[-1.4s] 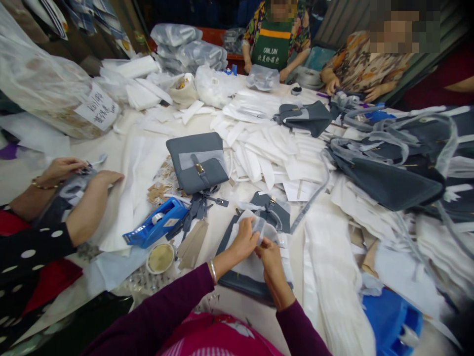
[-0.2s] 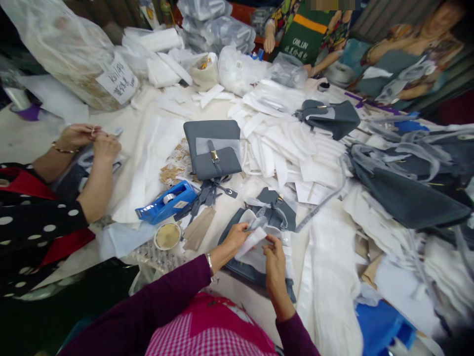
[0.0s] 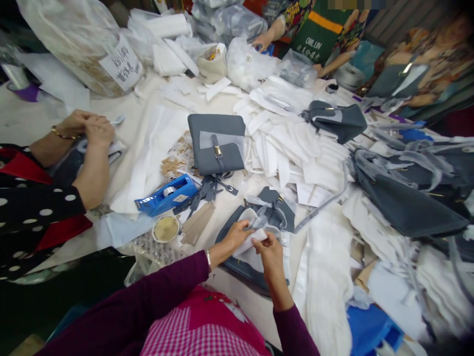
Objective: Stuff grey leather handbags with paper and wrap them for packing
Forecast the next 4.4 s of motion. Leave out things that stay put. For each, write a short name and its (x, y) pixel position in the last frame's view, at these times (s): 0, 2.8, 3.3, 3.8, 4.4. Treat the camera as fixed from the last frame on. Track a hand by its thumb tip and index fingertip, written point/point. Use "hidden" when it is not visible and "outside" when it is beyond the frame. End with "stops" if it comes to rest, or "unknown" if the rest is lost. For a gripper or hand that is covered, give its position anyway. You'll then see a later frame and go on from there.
brown cardboard strip: hidden (186, 228) (183, 228) (182, 234) (274, 252)
right hand: (254, 239)/(258, 235) (163, 293)/(160, 296) (188, 226)/(183, 227) (200, 218)/(193, 217) (282, 266)/(282, 272)

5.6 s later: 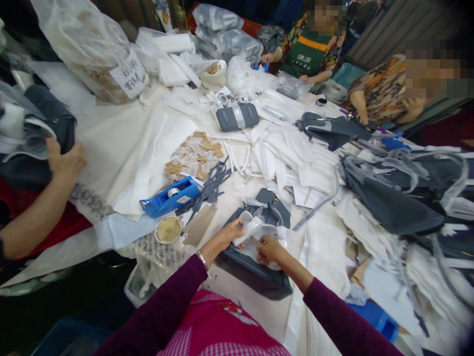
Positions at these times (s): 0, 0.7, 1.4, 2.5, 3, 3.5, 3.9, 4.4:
white foam wrapping piece: (248, 230) (249, 233) (247, 233) (241, 237) (240, 237) (240, 237) (249, 230) (260, 234)
left hand: (249, 233)/(246, 227) (250, 233)/(248, 233) (249, 233)/(248, 235) (249, 234)/(250, 232) (246, 232)/(245, 236) (246, 234)/(246, 232) (251, 234)/(247, 233) (262, 240)/(255, 237)
right hand: (253, 249)/(258, 245) (251, 239)/(256, 240) (257, 234)/(252, 238) (248, 227)/(244, 225) (245, 227)/(242, 232) (258, 236)/(242, 231) (293, 250)/(286, 238) outside

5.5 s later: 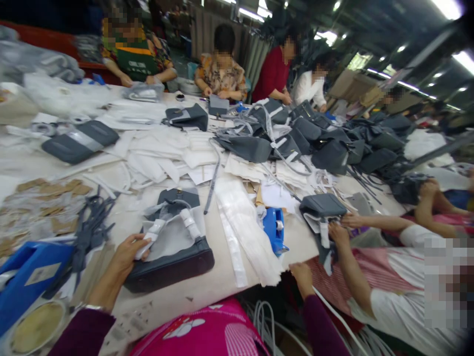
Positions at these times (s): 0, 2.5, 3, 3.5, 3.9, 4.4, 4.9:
left hand: (156, 237)/(149, 238) outside/(27, 295) outside (135, 245)/(141, 242) (130, 259)/(138, 248) (179, 252)/(178, 253) (175, 253)/(177, 253)

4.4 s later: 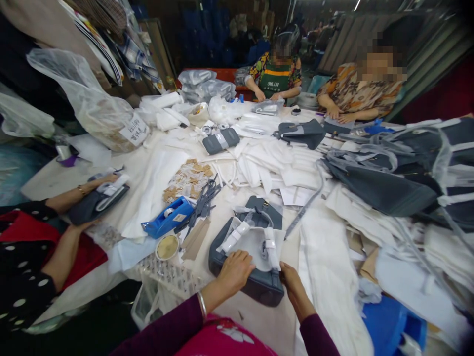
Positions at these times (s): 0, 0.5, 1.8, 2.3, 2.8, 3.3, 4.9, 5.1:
grey leather handbag with flap and gold clasp: (250, 255) (245, 255) (197, 250) (234, 267) (246, 278) (246, 268) (241, 257) (241, 260)
left hand: (254, 267)/(252, 266) (252, 267)/(252, 266) (189, 233)/(177, 218) (216, 232)/(216, 217) (235, 243)/(229, 236) (240, 245)/(236, 228) unknown
right hand: (278, 262)/(276, 267) (271, 262)/(269, 259) (230, 245)/(236, 231) (273, 251)/(282, 236) unknown

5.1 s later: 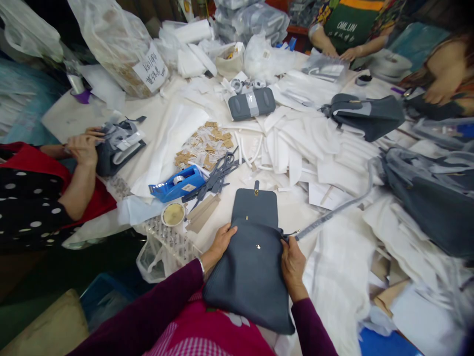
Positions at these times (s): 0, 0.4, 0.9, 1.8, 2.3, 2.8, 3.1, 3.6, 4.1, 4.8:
left hand: (236, 227)/(237, 230) (236, 228)/(235, 220) (256, 226)/(251, 219) (234, 223)/(236, 217) (232, 244)/(231, 233) (224, 267)/(225, 255) (226, 264)/(227, 262) (223, 280)/(219, 274) (225, 294)/(221, 283) (213, 285)/(212, 287)
right hand: (284, 240)/(282, 242) (281, 235)/(280, 236) (284, 233)/(281, 231) (276, 229)/(276, 218) (238, 226)/(245, 230) (244, 232)/(243, 229) (229, 245)/(229, 228) (223, 265)/(221, 259) (226, 262)/(227, 264) (219, 262)/(220, 259)

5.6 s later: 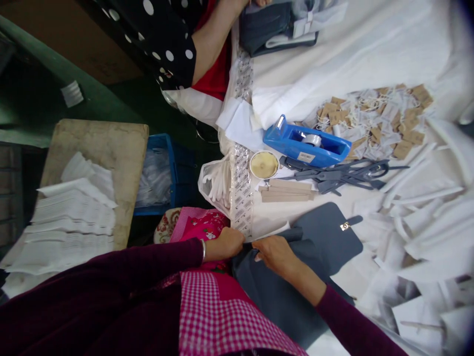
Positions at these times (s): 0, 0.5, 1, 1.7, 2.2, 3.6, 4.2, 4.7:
grey leather handbag with flap and gold clasp: (295, 282) (287, 282) (284, 277) (288, 286) (293, 287) (295, 274) stops
left hand: (241, 245)/(239, 247) (266, 243)/(268, 240) (264, 235)/(268, 235) (281, 255)/(304, 253) (296, 261)/(308, 251) (305, 272)/(327, 284) (311, 277)/(328, 271) (314, 257)/(314, 246)
right hand: (259, 254)/(259, 255) (262, 257)/(268, 249) (276, 238)/(279, 236) (327, 275)/(341, 259) (327, 333)/(339, 314) (330, 279)/(321, 284) (315, 275)/(331, 264) (311, 272)/(330, 266)

